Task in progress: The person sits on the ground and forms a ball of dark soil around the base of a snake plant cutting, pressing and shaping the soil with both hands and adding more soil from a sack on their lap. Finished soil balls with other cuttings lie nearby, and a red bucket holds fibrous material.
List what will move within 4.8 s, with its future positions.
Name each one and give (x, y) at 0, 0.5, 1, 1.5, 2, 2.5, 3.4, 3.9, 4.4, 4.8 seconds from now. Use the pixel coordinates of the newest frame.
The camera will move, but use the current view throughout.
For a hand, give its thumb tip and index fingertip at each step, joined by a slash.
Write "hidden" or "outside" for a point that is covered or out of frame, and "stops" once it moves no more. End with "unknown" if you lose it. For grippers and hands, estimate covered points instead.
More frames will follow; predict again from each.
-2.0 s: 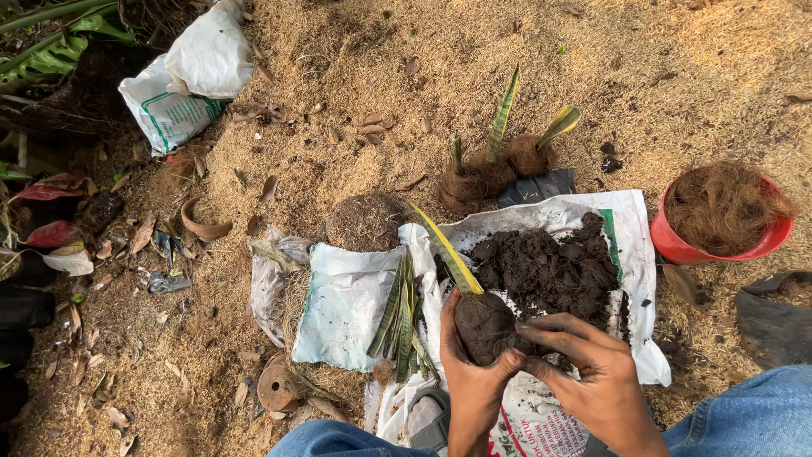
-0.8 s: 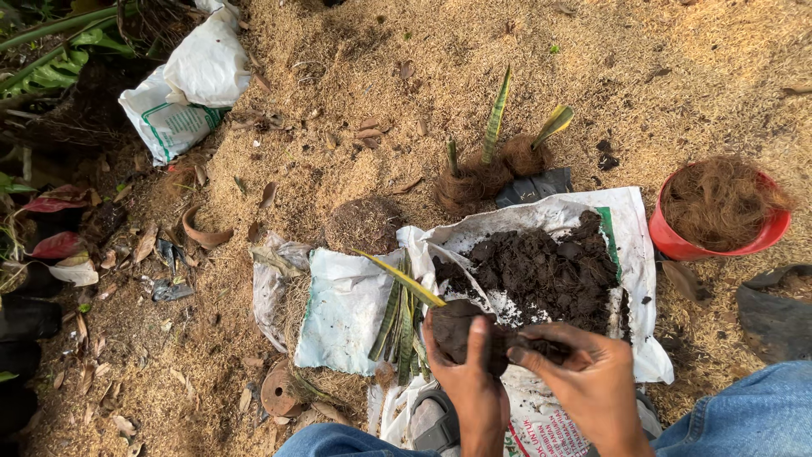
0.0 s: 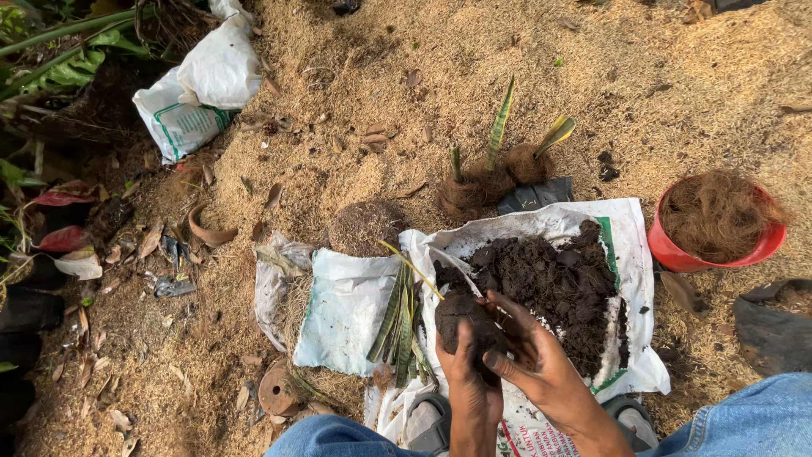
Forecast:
dark soil ball with snake plant cutting: (464, 325) (466, 323) (467, 322) (481, 334) (470, 354) (477, 357) (530, 358) (533, 372) (537, 363) (547, 358)
left hand: (461, 321)/(461, 301) (455, 332)/(460, 299) (490, 343)/(447, 294) (422, 334)/(458, 302) (439, 324)/(439, 318) (447, 328)/(444, 322) (502, 323)/(524, 324) (515, 355)/(538, 343) (513, 330)/(532, 320) (521, 324)/(541, 323)
right hand: (489, 359)/(493, 301) (501, 357)/(497, 321) (520, 347)/(504, 320) (522, 346)/(510, 325) (500, 369)/(498, 333) (510, 348)/(499, 319) (586, 365)/(569, 289) (620, 326)/(556, 302) (629, 374)/(589, 304) (622, 328)/(589, 296)

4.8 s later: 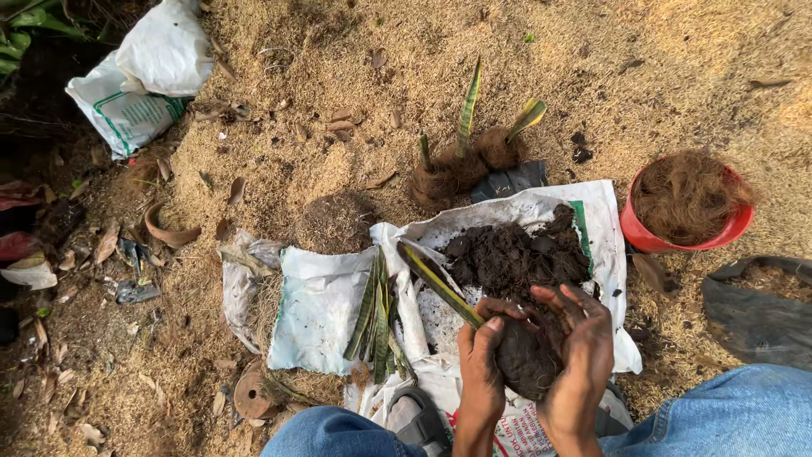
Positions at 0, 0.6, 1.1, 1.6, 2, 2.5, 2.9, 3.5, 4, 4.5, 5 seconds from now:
dark soil ball with snake plant cutting: (523, 354) (486, 366) (486, 374) (466, 385) (460, 387) (461, 382) (456, 387) (421, 370) (434, 368) (444, 366) (502, 373)
left hand: (495, 321)/(516, 318) (460, 329)/(475, 328) (441, 333)/(472, 333) (417, 355)/(453, 345) (397, 360)/(450, 352) (377, 357)/(441, 336) (385, 355)/(446, 343) (387, 347)/(407, 338) (403, 349)/(418, 339) (416, 348)/(425, 339) (466, 340)/(493, 326)
right hand: (595, 323)/(563, 288) (525, 340)/(539, 292) (587, 347)/(543, 299) (549, 341)/(486, 322) (517, 341)/(482, 323) (506, 340)/(481, 321) (498, 379)/(484, 335) (434, 392)/(442, 349) (458, 367)/(458, 343) (456, 374)/(458, 345) (554, 346)/(530, 317)

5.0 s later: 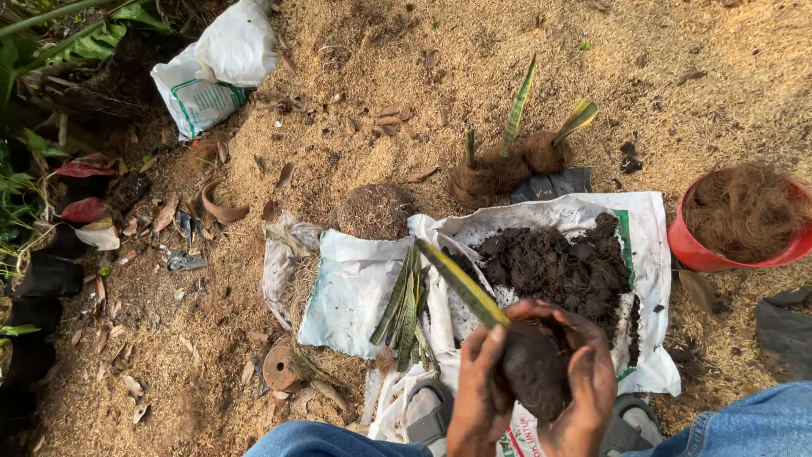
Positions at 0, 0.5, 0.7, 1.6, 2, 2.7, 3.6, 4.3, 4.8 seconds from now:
dark soil ball with snake plant cutting: (530, 364) (554, 380) (550, 372) (539, 389) (544, 382) (539, 386) (510, 379) (476, 344) (485, 338)
left hand: (496, 327)/(524, 317) (547, 344)/(557, 341) (532, 340)/(560, 334) (526, 356)/(549, 360) (525, 360)/(554, 349) (528, 344)/(546, 352) (468, 355)/(516, 345) (435, 327)/(456, 311) (449, 320)/(461, 303)
right hand: (586, 343)/(563, 314) (616, 350)/(592, 331) (613, 339)/(573, 324) (621, 352)/(566, 341) (618, 343)/(553, 333) (603, 348)/(561, 339) (580, 335)/(531, 323) (500, 366)/(502, 328) (509, 365)/(515, 327)

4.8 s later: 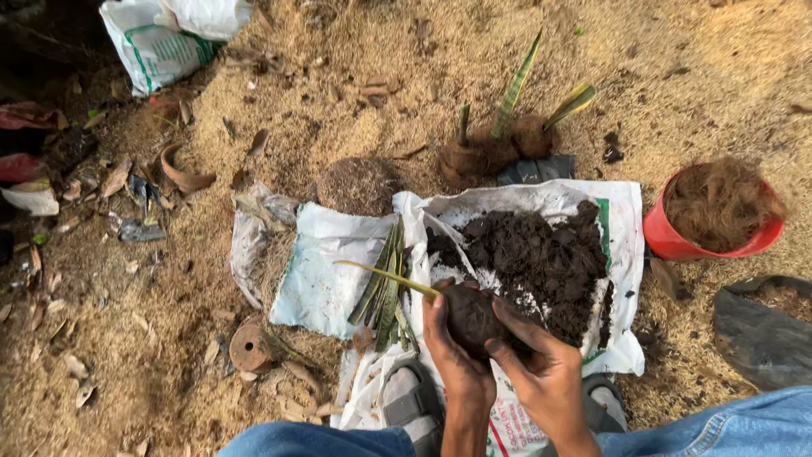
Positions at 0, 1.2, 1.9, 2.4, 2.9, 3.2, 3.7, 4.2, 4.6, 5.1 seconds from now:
dark soil ball with snake plant cutting: (472, 319) (461, 322) (417, 336) (421, 334) (421, 333) (445, 326) (463, 310) (467, 313) (473, 299) (483, 292)
left hand: (437, 300)/(449, 283) (432, 307)/(439, 290) (374, 328)/(386, 305) (379, 322)/(392, 302) (380, 319)/(395, 298) (405, 306)/(425, 285) (468, 301)/(445, 279) (433, 302)/(444, 277) (478, 324)/(449, 268) (503, 321)/(461, 262)
right hand: (494, 346)/(500, 309) (481, 346)/(486, 315) (490, 303)/(489, 288) (492, 306)/(490, 298) (487, 288)/(488, 274) (501, 317)/(503, 293) (534, 311)/(535, 288) (525, 331)/(535, 296) (505, 326)/(503, 303) (528, 312)/(524, 297)

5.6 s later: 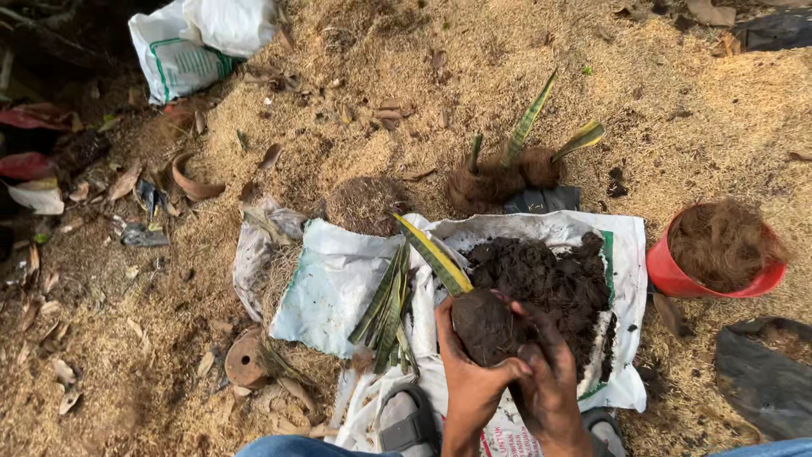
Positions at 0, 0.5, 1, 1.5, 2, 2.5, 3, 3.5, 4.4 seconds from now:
dark soil ball with snake plant cutting: (485, 325) (482, 328) (468, 329) (475, 319) (494, 316) (491, 323) (480, 332) (485, 328) (490, 331)
left hand: (529, 364)/(466, 295) (508, 340)/(463, 297) (495, 337)/(451, 303) (516, 333)/(476, 293) (529, 352)/(474, 285) (502, 330)/(469, 293) (471, 340)/(459, 307) (521, 355)/(471, 298) (506, 362)/(487, 300)
right hand: (530, 347)/(518, 303) (518, 359)/(527, 318) (502, 386)/(508, 354) (527, 363)/(534, 323) (534, 349)/(535, 321) (528, 359)/(531, 331) (521, 360)/(524, 334) (533, 359)/(533, 348) (542, 362)/(549, 330)

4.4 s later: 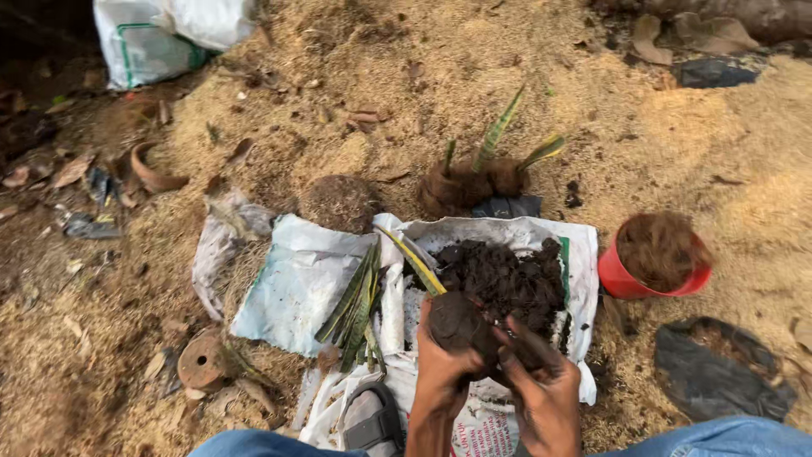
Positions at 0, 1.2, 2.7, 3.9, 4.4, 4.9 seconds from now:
dark soil ball with snake plant cutting: (458, 325) (442, 351) outside outside (485, 381) (569, 431)
left hand: (474, 350)/(456, 295) (417, 320)/(434, 304) outside outside/(316, 400) (509, 381)/(523, 351) (541, 434)/(563, 396)
right hand: (506, 355)/(512, 326) (487, 362)/(486, 339) outside (370, 407)/(344, 377) (499, 381)/(510, 357) outside/(642, 431)

